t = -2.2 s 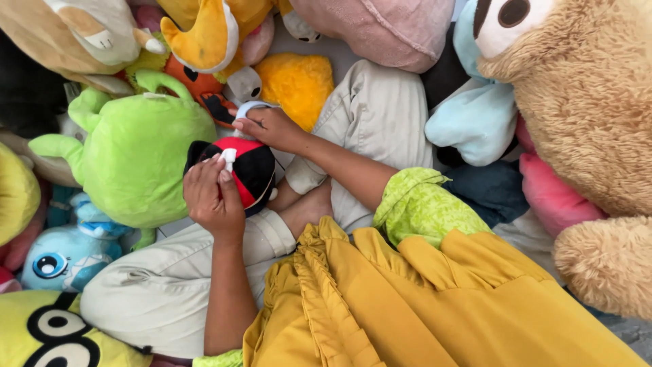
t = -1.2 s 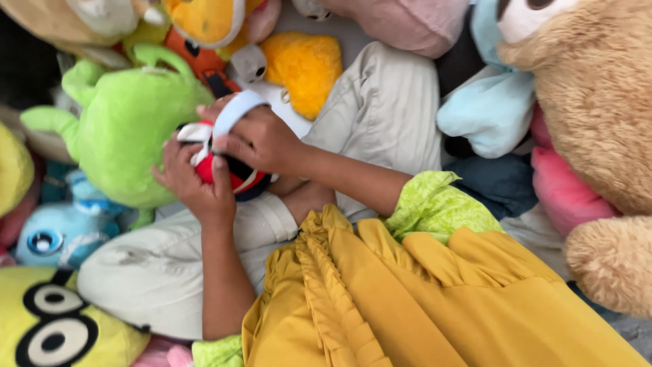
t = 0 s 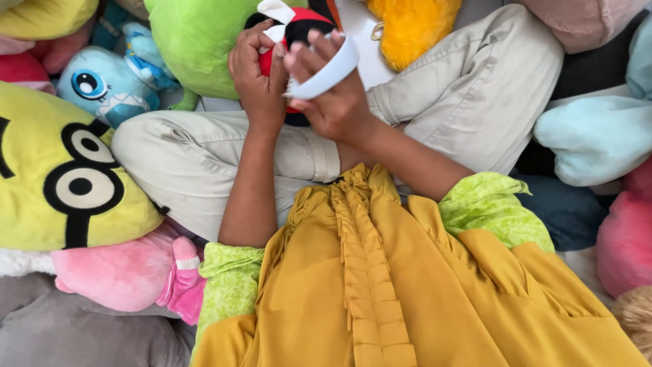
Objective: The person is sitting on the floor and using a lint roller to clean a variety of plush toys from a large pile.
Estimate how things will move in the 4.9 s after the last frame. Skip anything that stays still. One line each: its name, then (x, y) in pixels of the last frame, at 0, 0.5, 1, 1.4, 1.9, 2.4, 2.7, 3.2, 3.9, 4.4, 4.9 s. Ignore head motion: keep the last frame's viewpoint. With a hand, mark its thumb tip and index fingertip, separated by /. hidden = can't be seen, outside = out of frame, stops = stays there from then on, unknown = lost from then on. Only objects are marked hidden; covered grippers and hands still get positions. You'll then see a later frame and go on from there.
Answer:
red, black and white plush doll: (289, 56) (305, 63) (314, 73) (290, 65) (295, 77) (317, 93) (314, 90) (315, 85) (310, 76) (315, 64) (351, 46)
pale blue lint brush with loop handle: (324, 71) (360, 19) (349, 19) (348, 24) (352, 31) (349, 19) (330, 15) (356, 15) outside outside outside
yellow plush heart: (416, 26) (416, 26) (416, 26) (416, 26) (416, 26) (416, 26) (416, 26) (416, 26) (416, 26) (398, 9) outside
left hand: (283, 47)/(275, 47) (283, 52)/(276, 48) (317, 79)/(311, 67) (284, 67)/(248, 35) (294, 102)/(265, 58) (320, 124)/(283, 45) (320, 121)/(274, 43) (317, 119)/(274, 44) (308, 100)/(268, 37) (310, 78)/(280, 20) (359, 34)/(350, 15)
right hand: (289, 99)/(288, 58) (344, 32)/(351, 1) (339, 27)/(349, 47) (329, 29)/(343, 51) (345, 54)/(344, 49) (330, 46)/(324, 27) (310, 46)/(303, 13) (341, 28)/(351, 43) outside outside outside

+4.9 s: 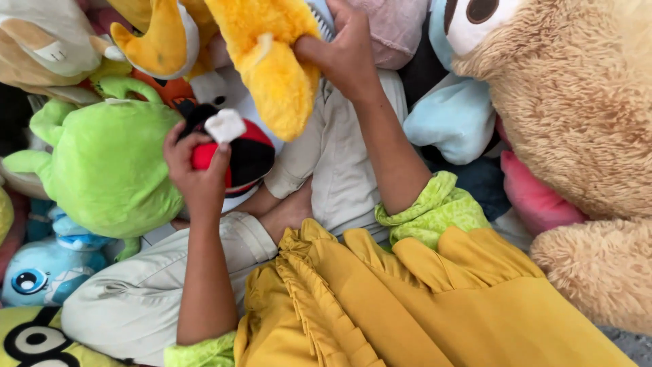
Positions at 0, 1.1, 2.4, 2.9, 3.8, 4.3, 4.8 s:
red, black and white plush doll: (232, 153) (272, 87) stops
pale blue lint brush with loop handle: (322, 18) (240, 99) (192, 137) (200, 113) (199, 217) (198, 177) (192, 183)
yellow plush heart: (267, 56) (186, 102) (156, 198) (177, 197) (205, 173) (196, 188) (186, 192)
left hand: (225, 149)/(208, 143) (252, 199)/(147, 127) (152, 222)/(161, 202) (169, 223)/(176, 198) (161, 215)/(188, 180) (198, 219)/(193, 182) (196, 227)/(183, 183)
right hand: (296, 45)/(303, 13) (221, 118)/(243, 109) (193, 145)/(182, 127) (200, 133)/(198, 121) (176, 265)/(160, 227) (192, 204)/(180, 199) (187, 210)/(177, 207)

